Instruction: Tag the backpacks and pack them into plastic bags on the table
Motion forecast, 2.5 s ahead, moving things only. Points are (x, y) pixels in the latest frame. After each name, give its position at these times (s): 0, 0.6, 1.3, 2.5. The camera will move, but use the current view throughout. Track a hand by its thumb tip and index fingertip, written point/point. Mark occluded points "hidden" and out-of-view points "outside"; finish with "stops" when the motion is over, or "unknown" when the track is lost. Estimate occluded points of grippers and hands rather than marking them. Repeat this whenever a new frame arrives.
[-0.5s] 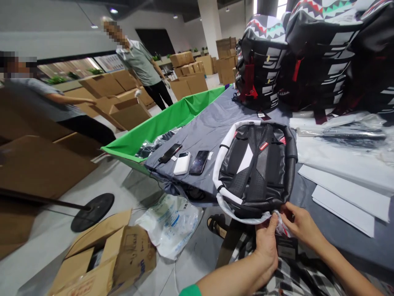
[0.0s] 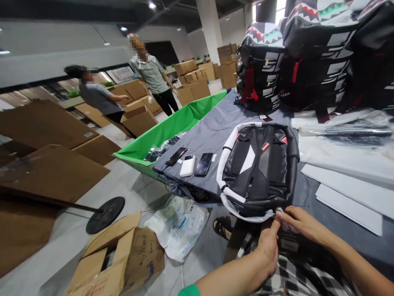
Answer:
black and white backpack with wrapped trim: (259, 169) (267, 178) (268, 166) (247, 161)
left hand: (276, 218)/(283, 222) (246, 181)/(250, 180) (276, 186)/(282, 166) (267, 143)/(272, 145)
right hand: (277, 213)/(285, 224) (278, 212)/(276, 202) (305, 144)/(307, 144) unknown

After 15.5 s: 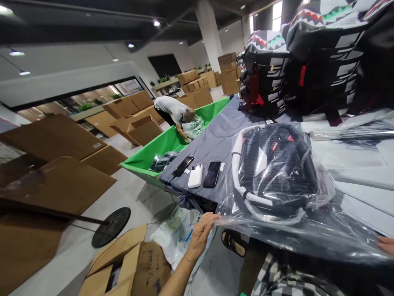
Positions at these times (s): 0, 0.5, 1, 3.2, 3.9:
clear plastic bag: (283, 193) (288, 190) (286, 190) (278, 178) (278, 180)
left hand: (214, 222)/(221, 218) (221, 195)/(225, 205) (293, 241)/(275, 207) (284, 202)/(271, 207) (279, 202)/(272, 209)

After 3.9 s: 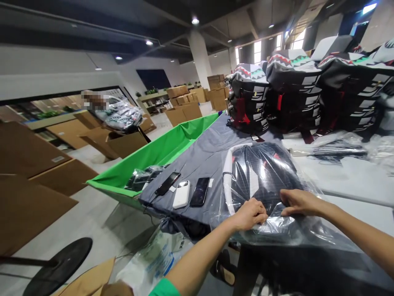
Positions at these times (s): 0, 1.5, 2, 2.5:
clear plastic bag: (265, 196) (275, 200) (275, 199) (266, 195)
left hand: (267, 217)/(261, 226) (230, 216)/(232, 223) (238, 213)/(235, 220) (238, 213)/(238, 217)

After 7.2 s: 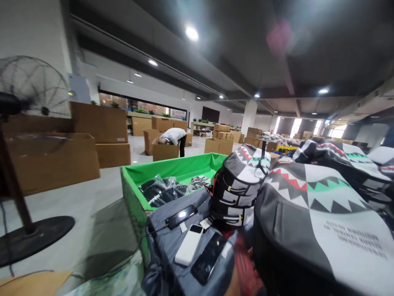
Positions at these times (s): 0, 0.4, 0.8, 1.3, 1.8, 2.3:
black and white shark-mouth backpack: (320, 226) outside outside outside outside outside
left hand: (255, 251)/(264, 253) outside outside outside unknown

